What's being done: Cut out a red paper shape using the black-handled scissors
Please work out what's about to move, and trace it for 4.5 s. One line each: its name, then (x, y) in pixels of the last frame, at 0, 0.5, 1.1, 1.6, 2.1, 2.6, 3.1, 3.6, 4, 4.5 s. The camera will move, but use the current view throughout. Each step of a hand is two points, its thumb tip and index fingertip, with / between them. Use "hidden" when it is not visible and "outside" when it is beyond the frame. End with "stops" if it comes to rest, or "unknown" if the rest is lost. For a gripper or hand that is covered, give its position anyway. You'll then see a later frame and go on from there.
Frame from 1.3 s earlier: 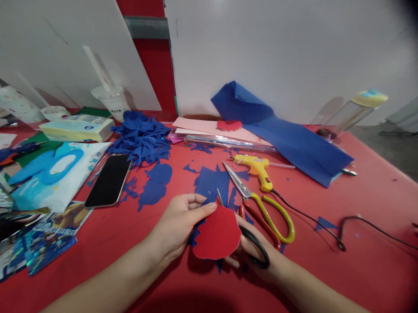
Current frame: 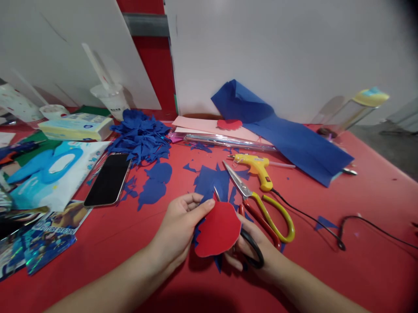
black-handled scissors: (244, 240) (245, 242) (243, 247) (243, 249) (243, 251) (244, 252) (245, 251) (244, 252) (243, 252) (244, 247)
red scalloped paper shape: (218, 230) (219, 232) (222, 234) (223, 236) (224, 237) (225, 237) (225, 236) (225, 235) (224, 235) (221, 233)
small blue paper piece: (197, 234) (199, 233) (204, 233) (205, 234) (206, 234) (206, 234) (205, 234) (204, 233) (203, 232) (198, 233)
left hand: (218, 201)/(209, 206) (221, 204)/(211, 210) (218, 207)/(214, 215) (221, 208)/(213, 216) (222, 210)/(214, 217) (221, 209)/(212, 216) (222, 208)/(218, 211) (221, 206)/(218, 209) (221, 206)/(216, 207) (220, 204)/(213, 201)
right hand: (239, 238)/(231, 236) (238, 241)/(227, 239) (236, 244)/(216, 236) (233, 243)/(215, 236) (231, 244)/(219, 241) (227, 241)/(225, 258) (225, 238)/(227, 257) (228, 240)/(225, 241) (230, 243)/(227, 239) (231, 239)/(230, 230)

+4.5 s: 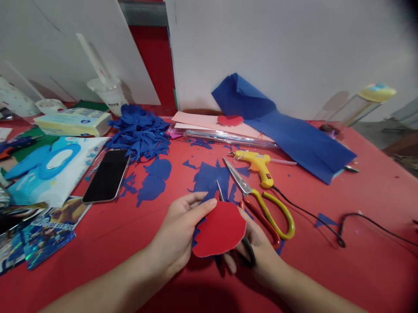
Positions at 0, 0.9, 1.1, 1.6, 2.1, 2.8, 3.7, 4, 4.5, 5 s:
black-handled scissors: (244, 243) (229, 225) (229, 225) (227, 225) (226, 226) (225, 226) (229, 222) (240, 214) (247, 211) (260, 205)
red scalloped paper shape: (220, 230) (193, 233) (193, 234) (191, 235) (190, 234) (186, 233) (187, 243) (208, 258) (220, 239) (228, 216)
small blue paper piece: (197, 230) (202, 197) (202, 197) (200, 198) (200, 197) (195, 198) (199, 207) (214, 220) (222, 210) (207, 198)
left hand: (219, 200)/(213, 197) (209, 203)/(202, 190) (209, 204)/(202, 192) (207, 205)/(201, 190) (207, 204)/(199, 191) (203, 205)/(200, 189) (208, 213)/(209, 186) (223, 224)/(223, 188) (225, 216)/(218, 189) (238, 218)/(238, 230)
right hand: (231, 236)/(230, 227) (243, 238)/(231, 230) (240, 237)/(231, 231) (237, 238)/(229, 231) (237, 237)/(230, 231) (233, 239)/(231, 232) (232, 238)/(233, 225) (222, 236)/(242, 218) (227, 222)/(247, 213) (238, 207)/(258, 206)

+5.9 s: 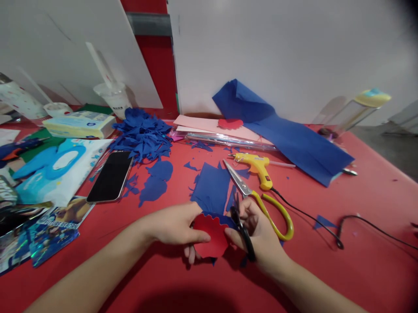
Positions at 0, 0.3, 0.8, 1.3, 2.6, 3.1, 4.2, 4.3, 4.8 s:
black-handled scissors: (240, 226) (241, 223) (248, 212) (244, 213) (227, 214) (243, 199) (245, 204) (245, 203) (230, 207)
red scalloped paper shape: (211, 236) (211, 230) (216, 221) (211, 210) (195, 166) (197, 176) (213, 188) (212, 186) (192, 164)
small blue paper piece: (220, 218) (220, 214) (227, 204) (224, 200) (212, 163) (216, 171) (230, 188) (229, 187) (211, 163)
left hand: (213, 241)/(221, 224) (210, 234)/(204, 243) (210, 230)/(222, 214) (198, 223)/(224, 214) (175, 180)/(209, 175) (175, 187)/(209, 184) (193, 197)/(224, 198) (192, 195)/(223, 197) (179, 177)/(206, 173)
right hand: (225, 235)/(244, 220) (226, 230)/(246, 219) (232, 220)/(253, 212) (228, 217)/(248, 209) (223, 222)/(229, 219) (231, 201)/(243, 203) (230, 201)/(250, 205) (229, 201)/(248, 204) (223, 218)/(233, 212)

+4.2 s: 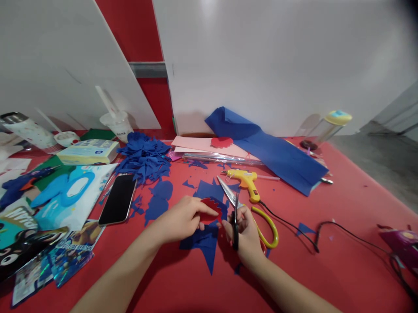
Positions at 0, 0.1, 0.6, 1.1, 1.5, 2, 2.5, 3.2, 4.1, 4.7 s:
black-handled scissors: (235, 221) (235, 221) (223, 225) (221, 231) (221, 230) (220, 228) (221, 228) (220, 231) stops
red scalloped paper shape: (209, 209) (208, 208) (191, 191) (196, 195) (196, 195) (196, 195) (197, 195) (195, 196) stops
small blue paper piece: (222, 209) (221, 208) (206, 190) (210, 192) (211, 193) (211, 192) (211, 193) (209, 193) stops
left hand: (193, 218)/(218, 217) (192, 217)/(217, 216) (181, 203)/(202, 198) (184, 208)/(205, 202) (185, 209)/(206, 203) (185, 209)/(207, 203) (185, 209)/(207, 203) (182, 210)/(206, 205) (179, 213)/(205, 209) (179, 213)/(205, 209)
right hand: (223, 220)/(239, 221) (222, 220)/(238, 221) (217, 235)/(226, 228) (215, 239)/(223, 234) (215, 238)/(224, 232) (215, 237)/(224, 232) (216, 236)/(224, 233) (212, 240)/(222, 233) (215, 241)/(219, 237) (215, 241)/(219, 236)

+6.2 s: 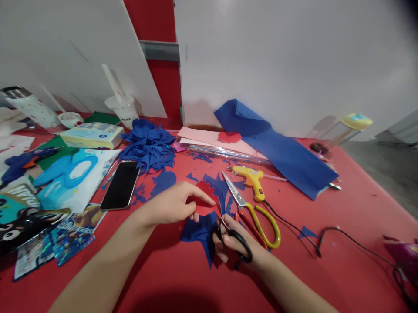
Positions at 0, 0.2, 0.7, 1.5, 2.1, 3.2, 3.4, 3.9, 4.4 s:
black-handled scissors: (225, 227) (225, 227) (226, 226) (226, 220) (227, 220) (227, 220) (228, 218) (231, 216) (232, 214)
red scalloped paper shape: (203, 193) (203, 193) (205, 190) (200, 183) (203, 189) (202, 188) (205, 190) (208, 189) (210, 189)
small blue paper piece: (217, 190) (218, 190) (219, 188) (215, 182) (218, 187) (217, 185) (219, 187) (221, 184) (222, 184)
left hand: (187, 209)/(214, 206) (189, 208)/(214, 206) (191, 207)/(215, 202) (190, 199)/(211, 192) (191, 204)/(215, 199) (193, 203)/(214, 197) (196, 205)/(217, 197) (202, 205)/(221, 194) (205, 206)/(225, 193)
right hand: (224, 238)/(224, 232) (225, 237)/(225, 231) (226, 234)/(227, 230) (236, 231)/(228, 229) (236, 230)/(228, 228) (237, 232)/(228, 227) (239, 231)/(230, 228) (238, 228)/(230, 225) (239, 226)/(231, 224)

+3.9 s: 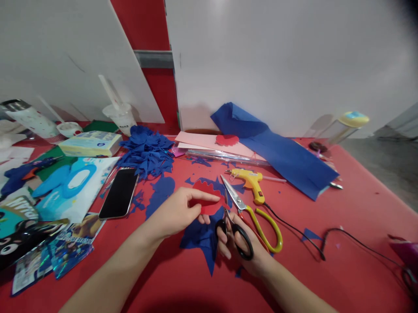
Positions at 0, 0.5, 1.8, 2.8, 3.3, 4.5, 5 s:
left hand: (200, 211)/(219, 199) (203, 213)/(223, 198) (198, 215)/(220, 199) (191, 215)/(215, 201) (191, 215)/(216, 201) (190, 218)/(216, 205) (189, 218)/(216, 206)

